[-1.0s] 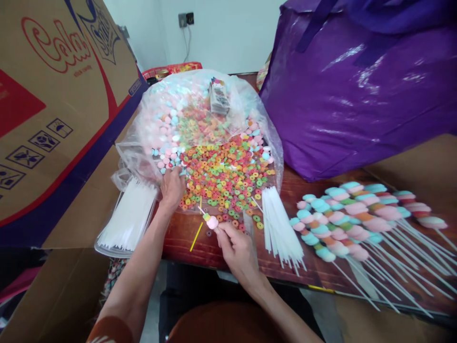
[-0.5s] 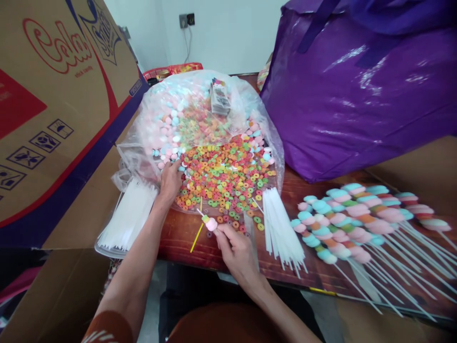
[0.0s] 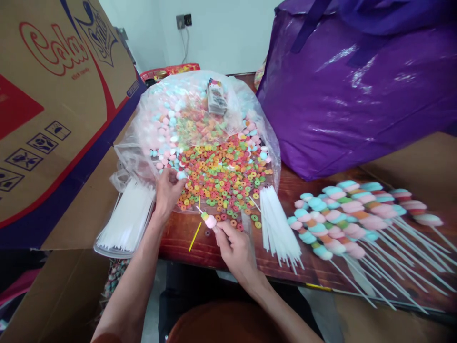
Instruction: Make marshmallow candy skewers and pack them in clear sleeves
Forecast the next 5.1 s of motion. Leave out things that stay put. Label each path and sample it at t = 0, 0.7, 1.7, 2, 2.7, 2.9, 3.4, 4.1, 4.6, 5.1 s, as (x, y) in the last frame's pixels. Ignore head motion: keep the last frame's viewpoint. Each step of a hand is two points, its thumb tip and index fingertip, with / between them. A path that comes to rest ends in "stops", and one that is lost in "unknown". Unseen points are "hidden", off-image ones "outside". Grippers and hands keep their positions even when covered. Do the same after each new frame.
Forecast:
marshmallow candy skewer: (211, 221) (212, 217) (223, 219) (227, 220) (226, 220) (223, 221) (218, 222) (214, 229) (215, 216) (212, 217)
blue marshmallow: (181, 175) (200, 203) (216, 210) (220, 210) (218, 211) (214, 211) (209, 213) (204, 224) (208, 208) (204, 210)
green candy ring: hidden hidden hidden hidden (207, 203) (205, 203) (204, 208) (200, 221) (206, 202) (201, 205)
left hand: (185, 180)/(180, 174) (200, 207)/(201, 198) (194, 201)/(199, 197) (196, 199)/(199, 198) (207, 205)/(213, 201) (207, 204)/(208, 199) (205, 209)/(206, 203) (204, 220)/(204, 219) (187, 177)/(192, 185) (178, 175)/(181, 171)
right hand: (217, 227)/(214, 234) (217, 222)/(214, 230) (228, 224)/(226, 233) (233, 223)/(230, 234) (230, 225)/(228, 235) (227, 226)/(225, 235) (225, 226)/(224, 237) (223, 232)/(225, 247) (220, 221)/(221, 235) (217, 223)/(218, 236)

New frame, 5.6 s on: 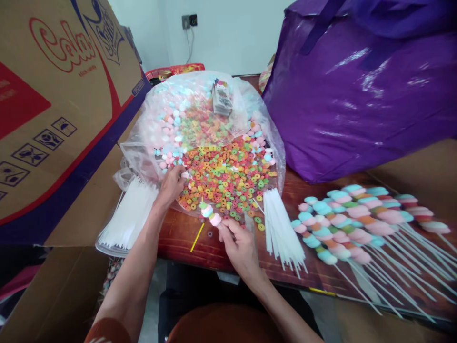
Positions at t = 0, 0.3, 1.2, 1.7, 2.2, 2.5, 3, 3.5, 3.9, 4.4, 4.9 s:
marshmallow candy skewer: (215, 219) (213, 217) (214, 217) (216, 219) (224, 220) (373, 199) (365, 213) hidden hidden hidden hidden
blue marshmallow: (207, 211) (205, 209) (207, 209) (211, 212) (220, 214) (360, 189) hidden hidden hidden hidden hidden
pink marshmallow: (185, 174) (189, 185) (201, 199) (208, 205) (216, 205) (347, 176) hidden hidden hidden hidden hidden
white skewer stick: hidden hidden hidden hidden hidden hidden hidden hidden (243, 212) (221, 220) (215, 224)
left hand: (183, 178)/(187, 172) (193, 188)/(191, 179) (200, 198)/(201, 195) (207, 205)/(209, 200) (213, 207)/(211, 200) (212, 207)/(209, 199) (198, 204)/(196, 197) (175, 188)/(179, 180) (168, 181)/(172, 175) (171, 185)/(173, 173) (177, 194)/(180, 187)
right hand: (220, 225)/(220, 237) (220, 224)/(214, 229) (221, 225)/(218, 232) (223, 225)/(217, 232) (232, 226)/(226, 234) (390, 219)/(360, 215) (336, 216)/(323, 211) (279, 220)/(274, 224) (256, 224)/(253, 226) (239, 230)/(234, 234) (231, 232)/(227, 237)

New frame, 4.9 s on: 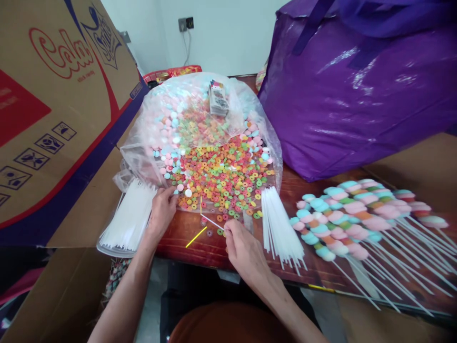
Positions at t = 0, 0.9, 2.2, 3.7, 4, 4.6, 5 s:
blue marshmallow: (176, 192) (190, 200) (217, 212) (216, 219) (216, 219) (218, 218) (214, 218)
left hand: (177, 195)/(179, 188) (191, 200)/(189, 192) (204, 211)/(210, 205) (209, 213)/(213, 207) (210, 214)/(209, 206) (212, 217)/(214, 210) (209, 210)/(204, 207)
right hand: (230, 231)/(226, 236) (226, 228)/(217, 223) (226, 225)/(216, 221) (228, 229)/(218, 232) (229, 231)/(221, 233) (229, 228)/(222, 234) (225, 229)/(223, 239)

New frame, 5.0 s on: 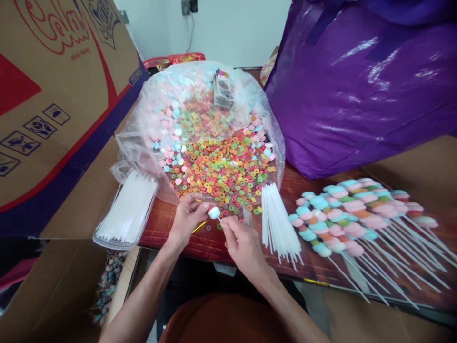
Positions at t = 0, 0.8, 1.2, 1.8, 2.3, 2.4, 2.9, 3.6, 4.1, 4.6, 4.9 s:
pink marshmallow: hidden hidden hidden (179, 167) (194, 194) (196, 195) (202, 200) (210, 199) (210, 206) (205, 205) (204, 206)
green candy ring: hidden hidden hidden hidden hidden hidden hidden hidden (193, 186) (199, 199) (200, 202)
left hand: (211, 204)/(204, 200) (179, 181)/(182, 178) (179, 160)/(181, 159) (184, 170)/(180, 166) (197, 194)/(197, 189) (197, 194)/(199, 189) (201, 200)/(204, 195) (197, 198)/(201, 188) (193, 188)/(195, 187) (203, 201)/(196, 198) (199, 198)/(196, 195)
right hand: (226, 224)/(222, 233) (223, 220)/(218, 227) (221, 222)/(217, 229) (223, 221)/(218, 226) (218, 220)/(210, 220) (219, 219)/(210, 219) (217, 218)/(213, 228) (222, 212)/(222, 223) (222, 218)/(223, 230) (219, 218)/(219, 230) (220, 219)/(219, 231)

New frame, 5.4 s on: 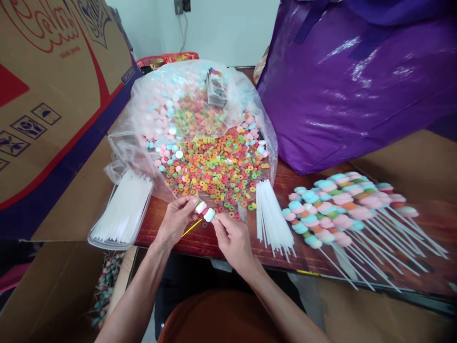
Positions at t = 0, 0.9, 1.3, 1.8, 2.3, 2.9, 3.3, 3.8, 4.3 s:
green candy ring: (197, 204) (202, 195) (200, 196) stops
blue marshmallow: hidden hidden hidden hidden hidden (165, 175) (164, 175) (166, 176) (192, 193)
left hand: (200, 199)/(201, 201) (180, 156)/(180, 155) (172, 151)/(171, 146) (174, 154)/(175, 150) (171, 163)/(174, 156) (163, 175)/(165, 176) (162, 174)/(166, 174) (164, 179)/(169, 175) (193, 191)/(197, 189)

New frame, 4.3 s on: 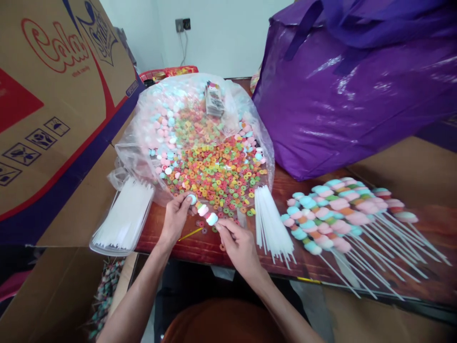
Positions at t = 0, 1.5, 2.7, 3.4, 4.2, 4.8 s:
white skewer stick: (213, 220) (215, 222) (358, 213) hidden hidden hidden
pink marshmallow: (203, 210) (211, 213) hidden hidden hidden hidden
left hand: (192, 197)/(196, 195) (207, 209)/(208, 201) (193, 208)/(192, 202) (191, 205)/(196, 205) (168, 171)/(169, 168) (167, 171)/(169, 172)
right hand: (220, 225)/(214, 230) (221, 226)/(218, 236) (344, 216)/(330, 208) (268, 216)/(267, 221) (233, 223)/(228, 222) (232, 223)/(226, 224)

